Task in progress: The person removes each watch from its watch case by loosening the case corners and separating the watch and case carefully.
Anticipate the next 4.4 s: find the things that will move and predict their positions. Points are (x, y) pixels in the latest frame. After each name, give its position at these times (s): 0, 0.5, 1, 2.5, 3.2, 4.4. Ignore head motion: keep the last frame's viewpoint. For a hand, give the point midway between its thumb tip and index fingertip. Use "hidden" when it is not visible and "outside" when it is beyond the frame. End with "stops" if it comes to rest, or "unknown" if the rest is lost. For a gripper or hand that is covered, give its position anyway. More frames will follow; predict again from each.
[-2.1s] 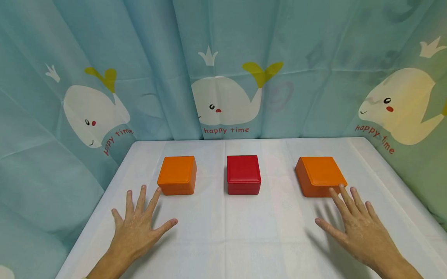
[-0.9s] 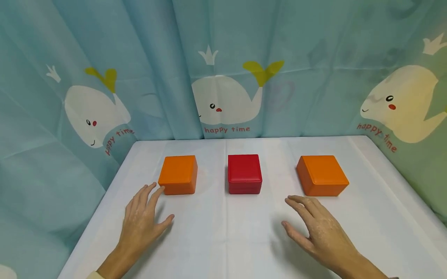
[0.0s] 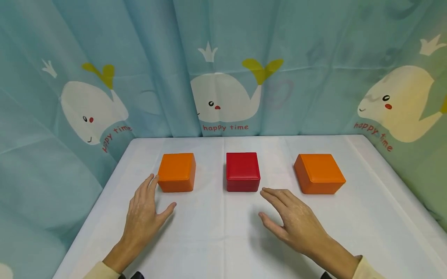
left hand: (166, 192) (166, 185) (167, 180) (180, 173) (179, 171) (178, 164)
right hand: (260, 203) (242, 199) (217, 196) (190, 184) (186, 184) (186, 180)

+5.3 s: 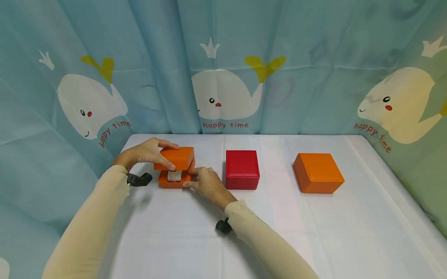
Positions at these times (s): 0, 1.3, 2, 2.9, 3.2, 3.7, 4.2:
orange watch box: (175, 167) (176, 162) (177, 159) stops
left hand: (176, 158) (171, 138) (172, 134) (168, 131) (159, 132) (159, 149) (172, 166)

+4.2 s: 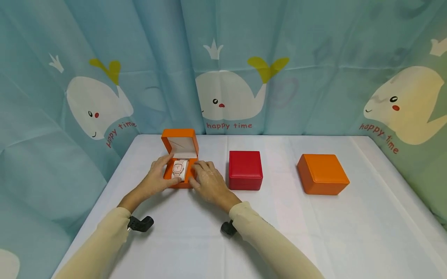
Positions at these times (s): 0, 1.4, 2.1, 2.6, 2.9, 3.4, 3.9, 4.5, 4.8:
pink wristwatch: (178, 169) (177, 170) (176, 169) (175, 167) (174, 165) (174, 165) (176, 170) (181, 181) (183, 184)
white watch cushion: (182, 170) (180, 169) (179, 168) (178, 166) (179, 165) (179, 163) (180, 170) (184, 183) (185, 186)
left hand: (176, 166) (176, 168) (175, 167) (173, 165) (173, 164) (173, 162) (175, 168) (179, 179) (181, 183)
right hand: (190, 173) (186, 174) (185, 176) (187, 175) (186, 174) (186, 172) (183, 177) (187, 186) (188, 189)

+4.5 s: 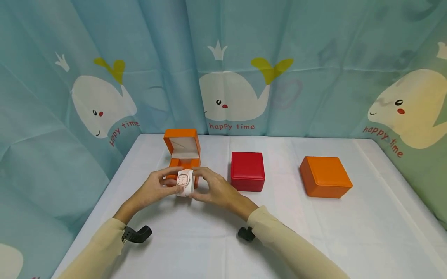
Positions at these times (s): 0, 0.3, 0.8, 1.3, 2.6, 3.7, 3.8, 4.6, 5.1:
pink wristwatch: (183, 181) (185, 184) (188, 190) (195, 197) (217, 209) (223, 211) stops
white watch cushion: (186, 183) (187, 186) (191, 193) (197, 201) (218, 212) (227, 215) (227, 215) (229, 217) (230, 218)
left hand: (182, 179) (183, 183) (187, 189) (194, 196) (222, 211) (229, 215) stops
right hand: (189, 186) (190, 189) (192, 195) (198, 202) (219, 214) (229, 217) (229, 217) (230, 221) (232, 222)

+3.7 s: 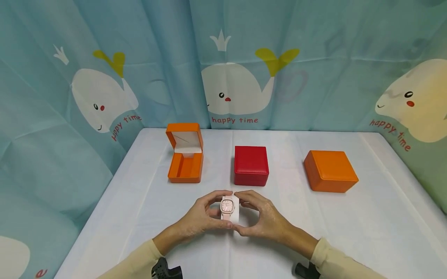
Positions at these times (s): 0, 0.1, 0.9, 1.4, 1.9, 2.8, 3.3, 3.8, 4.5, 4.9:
pink wristwatch: (227, 207) (227, 207) (227, 209) (227, 210) (227, 210) (221, 208) (218, 210) (216, 211) (200, 214) (187, 212)
left hand: (233, 210) (233, 210) (231, 211) (231, 212) (231, 213) (225, 212) (223, 212) (217, 205) (203, 204) (191, 203)

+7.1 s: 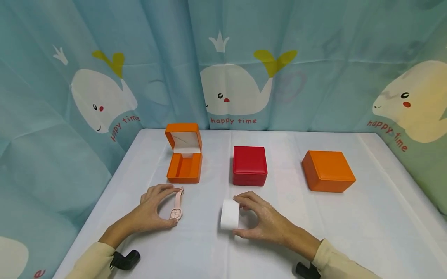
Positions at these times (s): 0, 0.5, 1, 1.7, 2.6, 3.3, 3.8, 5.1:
white watch cushion: (230, 215) (225, 211) (213, 216) (202, 208) (192, 205) (189, 196) (185, 184) (182, 166)
left hand: (178, 207) (184, 202) (207, 218) (199, 211) (189, 207) (186, 199) (180, 186) (179, 166)
right hand: (232, 217) (226, 214) (216, 218) (204, 210) (196, 181) (197, 186) stops

